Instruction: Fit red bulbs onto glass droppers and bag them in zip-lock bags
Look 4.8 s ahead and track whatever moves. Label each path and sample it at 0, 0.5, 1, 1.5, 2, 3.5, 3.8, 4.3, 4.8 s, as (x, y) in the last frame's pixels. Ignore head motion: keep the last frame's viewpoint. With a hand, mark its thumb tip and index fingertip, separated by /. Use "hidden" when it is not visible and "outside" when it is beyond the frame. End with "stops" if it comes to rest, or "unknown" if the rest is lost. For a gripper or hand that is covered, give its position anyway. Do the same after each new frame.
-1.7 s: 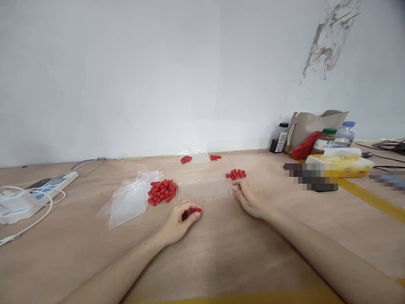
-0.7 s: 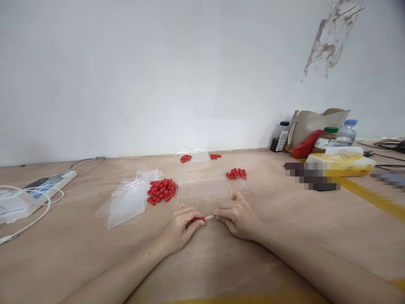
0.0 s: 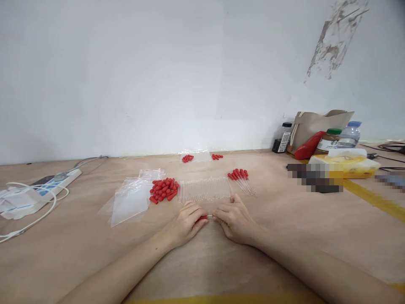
red rubber bulb: (202, 218) (201, 216) (234, 172) hidden hidden hidden hidden hidden hidden
glass dropper tube: (213, 217) (212, 216) (241, 181) hidden hidden hidden hidden hidden hidden
glass dropper tube: hidden hidden hidden hidden hidden (225, 199) (219, 207) (213, 209) (214, 214)
left hand: (207, 220)/(208, 221) (203, 221)/(206, 213) (199, 218)/(204, 215) (199, 219)/(204, 216) (200, 219)/(204, 215) (202, 217)/(204, 216) (199, 210)/(201, 211) (200, 211)/(203, 213) (204, 217)/(206, 220)
right hand: (219, 217)/(219, 222) (217, 217)/(218, 219) (239, 178)/(239, 178) (233, 180)/(239, 183) (233, 185)/(234, 189) (230, 201)/(223, 201) (224, 208)/(217, 209) (218, 211)/(211, 210) (221, 212)/(213, 215)

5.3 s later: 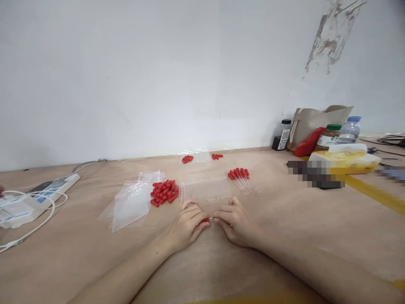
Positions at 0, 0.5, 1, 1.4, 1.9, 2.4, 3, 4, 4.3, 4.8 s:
red rubber bulb: (206, 220) (238, 166) (245, 173) hidden hidden hidden hidden hidden hidden hidden
glass dropper tube: (215, 219) (245, 176) (251, 181) hidden hidden hidden hidden hidden hidden hidden
red rubber bulb: hidden hidden hidden hidden hidden (176, 200) (201, 211) (206, 223) (207, 224) (203, 218)
glass dropper tube: hidden hidden hidden hidden (227, 186) (231, 184) (223, 206) (220, 220) (220, 222) (217, 217)
left hand: (208, 221)/(210, 222) (203, 223)/(209, 222) (203, 223)/(209, 222) (203, 223)/(209, 222) (178, 202)/(176, 204) (175, 203)/(174, 205) (202, 214)/(204, 212) (210, 223)/(215, 224) (211, 227)/(215, 227) (206, 221)/(210, 213)
right hand: (218, 218)/(215, 223) (243, 178)/(241, 177) (244, 177)/(245, 175) (230, 185)/(233, 188) (229, 185)/(230, 184) (233, 186)/(234, 189) (229, 211)/(225, 212) (227, 218)/(222, 222) (227, 221)/(223, 224) (223, 220)/(224, 223)

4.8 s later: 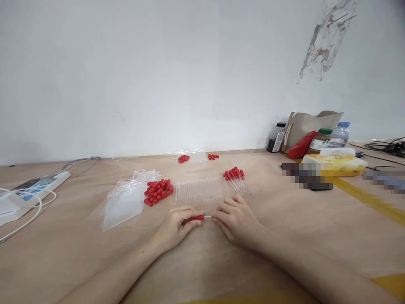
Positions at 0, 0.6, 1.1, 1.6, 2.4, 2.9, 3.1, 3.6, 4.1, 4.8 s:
red rubber bulb: (197, 218) (231, 173) hidden hidden hidden hidden hidden hidden hidden hidden
glass dropper tube: (211, 217) (238, 183) hidden hidden hidden hidden hidden hidden hidden hidden
red rubber bulb: hidden hidden hidden (159, 181) (188, 203) (192, 211) (192, 210) (192, 213) (195, 221) (195, 223)
glass dropper tube: hidden hidden hidden (223, 190) (216, 198) (209, 208) (208, 210) (207, 213) (207, 218) (207, 221)
left hand: (200, 221)/(205, 213) (195, 222)/(201, 218) (196, 222)/(201, 217) (167, 182)/(166, 183) (185, 205)/(188, 203) (193, 214)/(196, 206) (195, 213)/(199, 210) (196, 214)/(199, 214) (198, 220)/(201, 223) (200, 223)/(201, 225)
right hand: (217, 219)/(218, 222) (234, 178)/(236, 176) (226, 183)/(228, 187) (223, 192)/(223, 192) (223, 201)/(217, 202) (214, 209)/(209, 211) (214, 211)/(208, 213) (211, 214)/(206, 216) (213, 216)/(209, 222) (209, 219)/(209, 225)

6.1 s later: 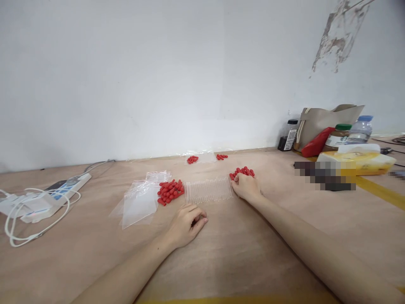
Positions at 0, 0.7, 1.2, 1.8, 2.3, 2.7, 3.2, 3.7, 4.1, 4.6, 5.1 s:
red rubber bulb: hidden hidden (168, 188) (195, 203) (202, 213) (203, 209) (203, 216) (205, 219) (204, 222) (220, 186) (235, 174)
glass dropper tube: hidden (229, 187) (228, 194) (229, 200) (223, 206) (218, 210) (218, 215) (218, 217) (216, 220) (230, 195) (242, 183)
left hand: (206, 219)/(206, 220) (205, 218)/(206, 220) (175, 188)/(173, 190) (184, 198)/(185, 198) (204, 214)/(207, 214) (205, 212)/(207, 212) (207, 215)/(211, 218) (208, 220)/(211, 221) (209, 223)/(212, 224) (202, 212)/(203, 202) (204, 217)/(207, 215)
right hand: (233, 178)/(236, 183) (229, 182)/(230, 184) (232, 198)/(230, 199) (235, 204)/(227, 201) (229, 208)/(225, 210) (225, 212)/(221, 215) (222, 216)/(217, 218) (223, 215)/(219, 219) (219, 218)/(216, 224) (231, 196)/(232, 199) (238, 179)/(238, 180)

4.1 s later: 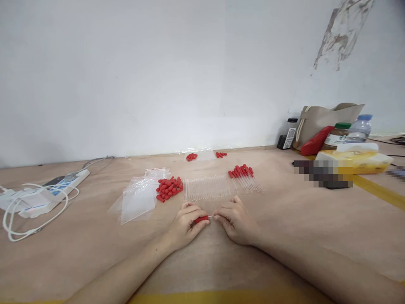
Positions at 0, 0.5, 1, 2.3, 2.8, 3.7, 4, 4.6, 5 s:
red rubber bulb: (202, 219) (219, 183) (234, 172) hidden hidden hidden hidden hidden hidden
glass dropper tube: (215, 216) (229, 193) (241, 181) hidden hidden hidden hidden hidden hidden
red rubber bulb: hidden hidden hidden hidden (175, 174) (198, 201) (204, 209) (204, 206) (205, 211)
glass dropper tube: hidden hidden hidden (229, 193) (230, 195) (227, 197) (222, 203) (219, 207) (218, 211)
left hand: (208, 220)/(210, 220) (201, 209)/(202, 198) (203, 213)/(206, 211) (175, 181)/(174, 186) (182, 178)/(178, 179) (201, 204)/(200, 200) (208, 211)/(209, 204) (207, 208)/(211, 205) (207, 211)/(211, 213)
right hand: (218, 215)/(215, 220) (230, 193)/(230, 196) (237, 177)/(237, 178) (234, 199)/(227, 193) (235, 200)/(227, 197) (233, 200)/(227, 198) (228, 205)/(223, 204) (224, 209)/(219, 210) (224, 212)/(215, 212)

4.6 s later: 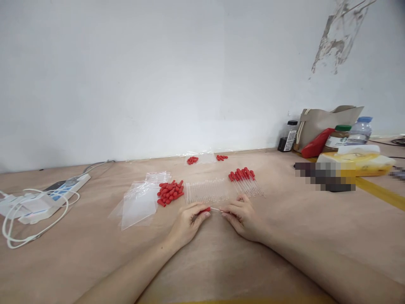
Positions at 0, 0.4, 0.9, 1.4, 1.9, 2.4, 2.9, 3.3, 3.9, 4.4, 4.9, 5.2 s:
red rubber bulb: (206, 210) (207, 215) (207, 221) (206, 220) (236, 170) hidden hidden hidden hidden hidden hidden hidden
glass dropper tube: (220, 211) (219, 215) (219, 220) (217, 220) (243, 179) hidden hidden hidden hidden hidden hidden hidden
red rubber bulb: hidden hidden hidden hidden hidden (180, 182) (180, 182) (180, 182) hidden hidden (204, 208) (204, 210)
glass dropper tube: hidden hidden hidden hidden hidden hidden (224, 190) (225, 189) (233, 202) (231, 202) (227, 203) (220, 210)
left hand: (209, 212)/(213, 210) (209, 216)/(213, 218) (212, 223)/(214, 224) (211, 223)/(212, 223) (205, 219)/(209, 217) (204, 219)/(209, 218) (205, 219)/(210, 218) (205, 219)/(209, 218) (184, 180)/(181, 181) (188, 173)/(183, 175) (206, 213)/(209, 209) (208, 213)/(210, 211)
right hand: (226, 214)/(221, 214) (226, 217)/(217, 216) (225, 219)/(221, 224) (222, 221)/(222, 224) (239, 180)/(239, 178) (238, 180)/(240, 182) (223, 187)/(229, 187) (225, 188)/(228, 187) (234, 203)/(235, 203) (234, 208)/(228, 203) (234, 207)/(230, 208) (229, 213)/(226, 215)

